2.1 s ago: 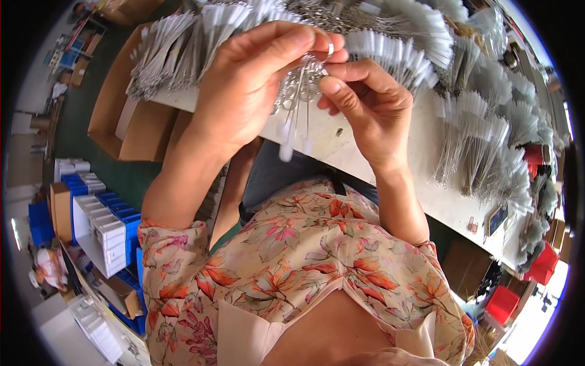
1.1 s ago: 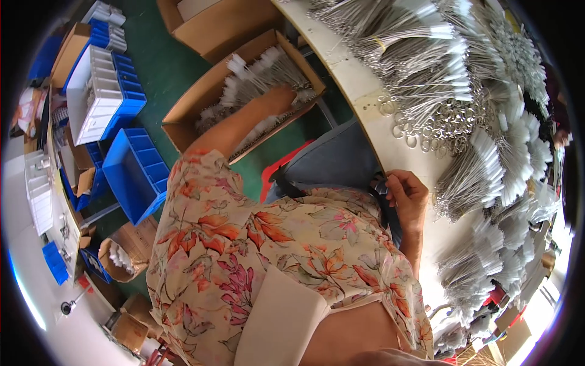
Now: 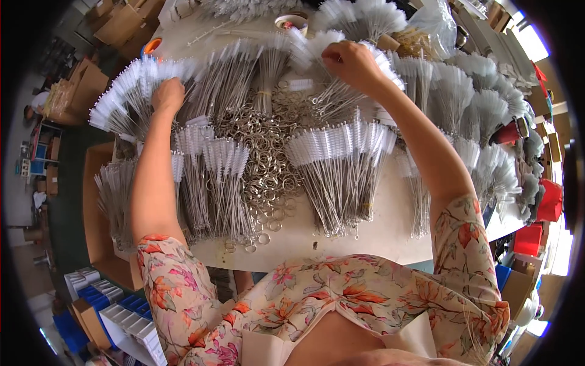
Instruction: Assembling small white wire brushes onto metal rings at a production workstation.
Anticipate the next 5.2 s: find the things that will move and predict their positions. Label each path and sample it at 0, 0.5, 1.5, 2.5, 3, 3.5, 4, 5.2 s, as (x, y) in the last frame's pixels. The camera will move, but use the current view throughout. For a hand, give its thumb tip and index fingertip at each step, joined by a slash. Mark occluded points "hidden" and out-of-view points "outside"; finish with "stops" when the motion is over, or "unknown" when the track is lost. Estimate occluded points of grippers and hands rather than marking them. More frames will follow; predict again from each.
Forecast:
bunch of white wire brushes: hidden hidden (171, 184) (377, 133) (398, 219) (365, 264) (388, 238) (340, 252)
metal ring: hidden hidden hidden hidden hidden hidden (284, 167) (290, 220)
left hand: (179, 87)/(176, 87) (245, 79)/(238, 81) (179, 208)/(194, 193) (372, 172)/(379, 155) (352, 243)/(358, 234) (335, 262)/(333, 258) (288, 182)/(287, 177) (291, 251)/(295, 236)
right hand: (326, 61)/(328, 56) (334, 0)/(337, 1) (430, 44)/(429, 44) (376, 175)/(362, 161) (385, 206)/(379, 212) (343, 260)/(340, 264) (357, 236)/(358, 235) (302, 268)/(303, 265)

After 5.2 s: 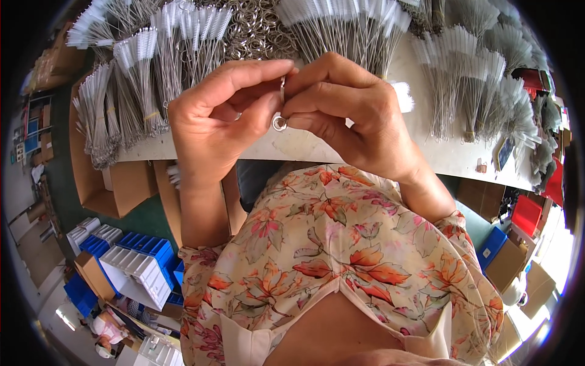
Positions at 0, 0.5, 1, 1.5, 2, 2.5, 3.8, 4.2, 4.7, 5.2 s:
bunch of white wire brushes: (352, 108) (349, 111) (303, 81) (306, 100) (309, 94) (332, 114) (347, 133) stops
metal ring: (282, 90) (278, 92) (280, 76) (282, 91) (285, 86) (287, 95) (285, 144) stops
bunch of white wire brushes: hidden hidden hidden hidden hidden hidden hidden hidden (75, 88) (110, 32)
left hand: (275, 95)/(281, 63) (270, 101)/(274, 70) (274, 85)/(280, 59) (275, 94)/(273, 65) (272, 96)/(279, 69) (279, 98)/(282, 70) (161, 50)/(168, 48) (119, 106)/(121, 112) (92, 90)/(94, 89) (112, 48)/(121, 40)
right hand: (292, 120)/(294, 112) (293, 124)/(289, 115) (297, 76)/(290, 78) (303, 95)/(300, 99) (302, 84)/(300, 84) (306, 101)/(304, 109) (356, 14)/(356, 17) (453, 60)/(453, 58) (430, 70)/(431, 70) (543, 101)/(539, 98)

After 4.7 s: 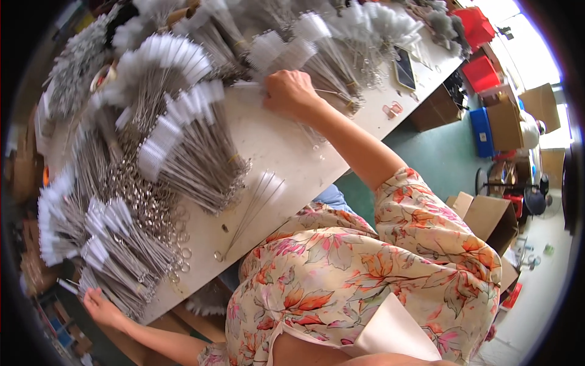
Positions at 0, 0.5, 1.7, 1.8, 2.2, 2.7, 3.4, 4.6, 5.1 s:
bunch of white wire brushes: (252, 210) (252, 210) (252, 210) (252, 210) (252, 210) (252, 210) (252, 210) (226, 235) (228, 240)
metal ring: (218, 256) (218, 256) (218, 256) (218, 256) (218, 256) (218, 256) (218, 256) (176, 255) (181, 253)
bunch of white wire brushes: (78, 293) (72, 252) (105, 188) (124, 157) (186, 236) (218, 198) (336, 163) (186, 240) (199, 245)
left hand: (89, 289)/(90, 287) (82, 263)/(82, 253) (131, 199)/(142, 183) (163, 166)/(166, 146) (203, 157)/(189, 144) (217, 227)/(129, 172) (228, 244)/(214, 239) (183, 254)/(162, 246) (177, 257)/(164, 239)
right hand: (273, 96)/(276, 93) outside outside (322, 19)/(309, 5) (235, 121)/(222, 129) (216, 191)/(217, 196) (310, 190)/(306, 189) (181, 239)/(184, 240) (193, 245)/(191, 238)

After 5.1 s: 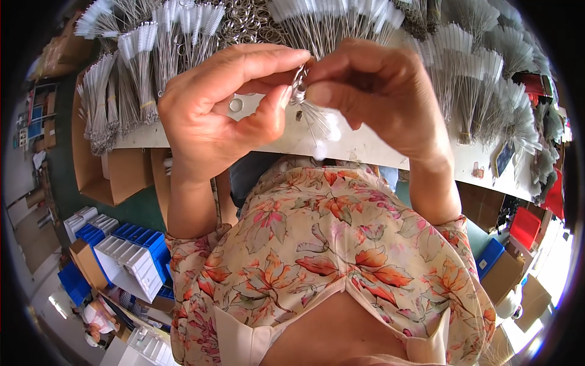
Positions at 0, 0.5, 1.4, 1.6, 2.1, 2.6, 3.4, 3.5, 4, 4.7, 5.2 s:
bunch of white wire brushes: (313, 126) (291, 121) (219, 114) (160, 169) (208, 166) hidden hidden hidden hidden hidden hidden
metal ring: (299, 81) (269, 72) (153, 135) (117, 174) hidden hidden hidden hidden hidden hidden hidden
bunch of white wire brushes: (315, 96) (304, 87) (192, 144) (141, 200) (202, 171) hidden hidden hidden hidden hidden hidden
bunch of white wire brushes: hidden hidden hidden hidden hidden hidden hidden hidden outside hidden (179, 14)
left hand: (270, 84)/(287, 51) (259, 64)/(272, 57) (130, 127)/(150, 108) (107, 165)/(120, 152) (209, 160)/(205, 158) (174, 161)/(184, 138) outside outside outside unknown
right hand: (313, 89)/(311, 82) (305, 87)/(297, 83) (200, 129)/(198, 115) (219, 133)/(215, 123) (269, 137)/(267, 133) (273, 119)/(271, 114) outside outside unknown

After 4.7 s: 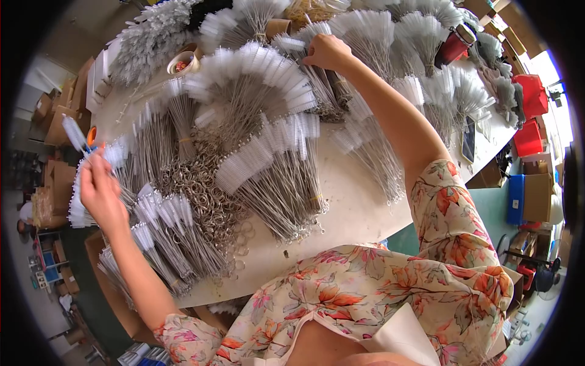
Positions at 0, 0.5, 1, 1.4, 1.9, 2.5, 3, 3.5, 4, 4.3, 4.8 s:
bunch of white wire brushes: (84, 146) (162, 230) (172, 235) (175, 237) (264, 122) (368, 171) (390, 171) (359, 267) (356, 205) (297, 235) (322, 220)
metal ring: hidden hidden hidden hidden hidden hidden hidden hidden (230, 196) (249, 216) (259, 237)
left hand: (95, 159)/(103, 154) (175, 239)/(181, 229) (187, 243)/(197, 232) (188, 246)/(198, 238) (271, 172)/(268, 153) (318, 239)/(319, 235) (306, 247)/(303, 241) (319, 279)/(313, 278) (231, 206)/(226, 207) (236, 251)/(239, 243) (253, 275)/(238, 261)
right hand: (307, 60)/(314, 55) (304, 60)/(308, 54) outside/(341, 3) (378, 21)/(383, 23) (261, 173)/(245, 166) (339, 183)/(330, 178) (351, 218)/(352, 216) (323, 273)/(330, 283) (317, 231)/(312, 225) (265, 264)/(263, 257) (273, 274)/(267, 275)

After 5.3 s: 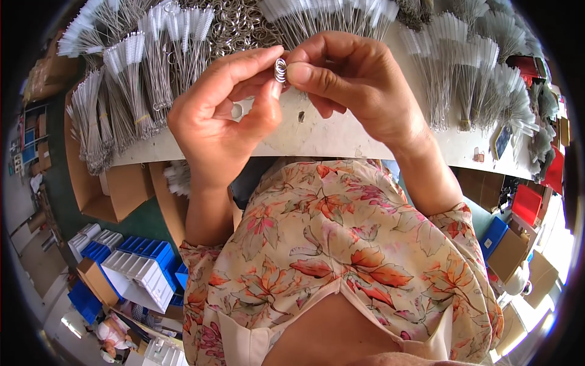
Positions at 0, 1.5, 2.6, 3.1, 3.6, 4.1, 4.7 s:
bunch of white wire brushes: (306, 78) (336, 115) (336, 115) (336, 115) (336, 115) (336, 115) hidden
metal ring: (279, 71) (266, 139) (266, 139) (266, 139) (266, 139) hidden hidden
bunch of white wire brushes: hidden hidden (82, 93) (108, 72) outside (330, 114) (342, 86)
left hand: (272, 86)/(271, 52) (107, 106)/(102, 119) (94, 103)/(96, 103) (112, 86)/(117, 80) (272, 22)/(286, 18) (377, 48)/(376, 39) (383, 144)/(377, 23)
right hand: (294, 70)/(291, 73) outside (432, 59)/(429, 57) (509, 82)/(512, 85) unknown

